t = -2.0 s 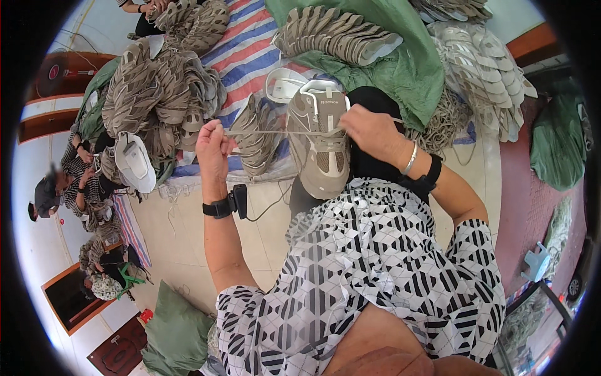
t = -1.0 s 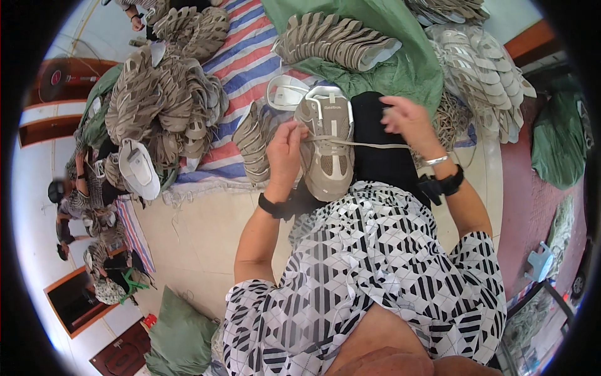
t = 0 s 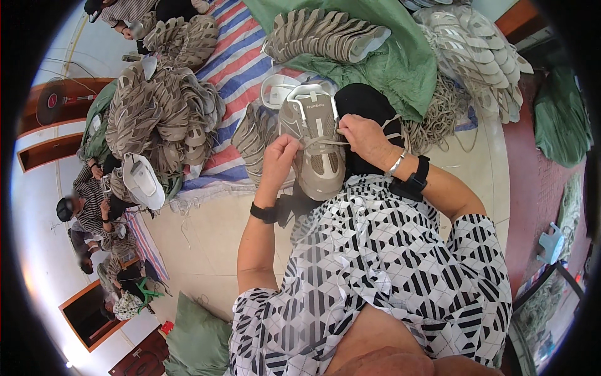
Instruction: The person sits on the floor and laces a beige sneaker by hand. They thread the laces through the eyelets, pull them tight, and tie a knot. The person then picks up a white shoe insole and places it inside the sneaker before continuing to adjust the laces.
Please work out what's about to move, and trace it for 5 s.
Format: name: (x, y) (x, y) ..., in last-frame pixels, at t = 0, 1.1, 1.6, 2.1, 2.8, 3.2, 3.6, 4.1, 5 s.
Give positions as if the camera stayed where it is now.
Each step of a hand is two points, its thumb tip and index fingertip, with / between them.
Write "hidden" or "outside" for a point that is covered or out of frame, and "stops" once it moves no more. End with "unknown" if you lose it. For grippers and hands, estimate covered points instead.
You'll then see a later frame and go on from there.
beige sneaker: (315, 142) (316, 144) (317, 145) (319, 144) (306, 163) (316, 143) (323, 144) stops
beige shoelace: (322, 142) (321, 139) (327, 139) (332, 137) (326, 131) (325, 128) (337, 129) (327, 130) (323, 132)
left hand: (295, 143)/(300, 150) (304, 135)/(302, 142) (297, 142)/(307, 126) (310, 107)/(315, 113) (336, 118)/(348, 118) (184, 138)/(186, 130) (309, 144)/(312, 135) (297, 140)/(293, 135) (293, 128)/(290, 128)
right hand: (341, 127)/(346, 125) (351, 133)/(346, 130) (342, 130)/(341, 128) (338, 93)/(335, 93) (337, 72)/(335, 98) (514, 57)/(512, 57) (377, 81)/(375, 86) (332, 108)/(335, 108) (349, 135)/(356, 137)

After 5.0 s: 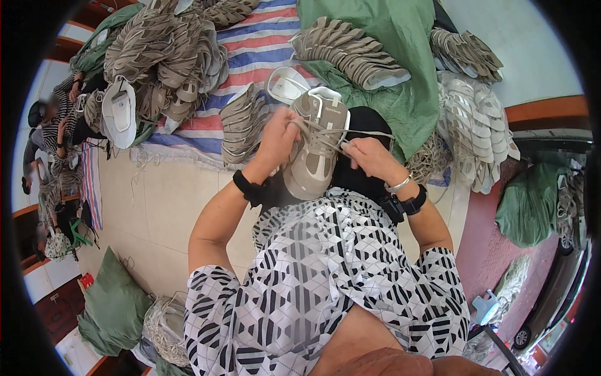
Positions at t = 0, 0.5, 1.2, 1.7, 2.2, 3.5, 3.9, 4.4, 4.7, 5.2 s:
beige shoelace: (325, 137) (313, 128) (317, 133) (327, 138) (326, 140) (319, 139) (323, 138) (326, 140) (322, 143) (337, 140)
left hand: (300, 122)/(296, 120) (209, 80)/(208, 75) (209, 137)/(213, 137) (297, 115)/(302, 118) (298, 122)/(303, 122) (302, 125)/(296, 130) (309, 126)/(312, 118) (318, 130)/(309, 125) (316, 130)/(311, 126) (315, 121)/(317, 118)
right hand: (348, 150)/(351, 154) (344, 140)/(340, 134) (409, 160)/(411, 166) (358, 131)/(356, 128) (347, 141)/(350, 141) (346, 141)/(344, 141) (347, 138)/(345, 132) (342, 135)/(344, 134) (341, 139)/(343, 137) (375, 93)/(363, 95)

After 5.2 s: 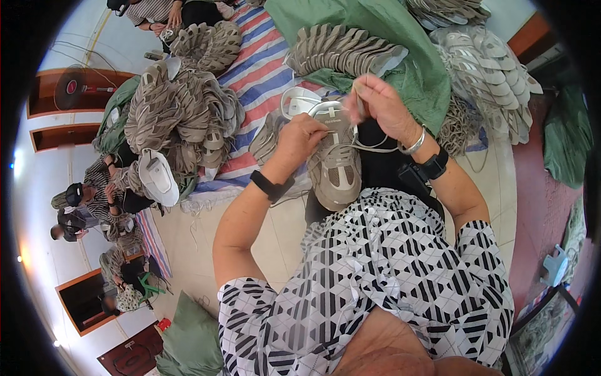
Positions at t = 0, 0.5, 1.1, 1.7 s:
beige shoelace: (347, 146) (352, 144) (352, 147) (360, 146)
left hand: (324, 134)/(325, 130) (324, 135)/(323, 134) (330, 135)/(329, 134) (341, 140)/(342, 135)
right hand: (361, 89)/(353, 95) (374, 118)/(367, 119) (372, 121)/(362, 121) (365, 120)/(362, 118)

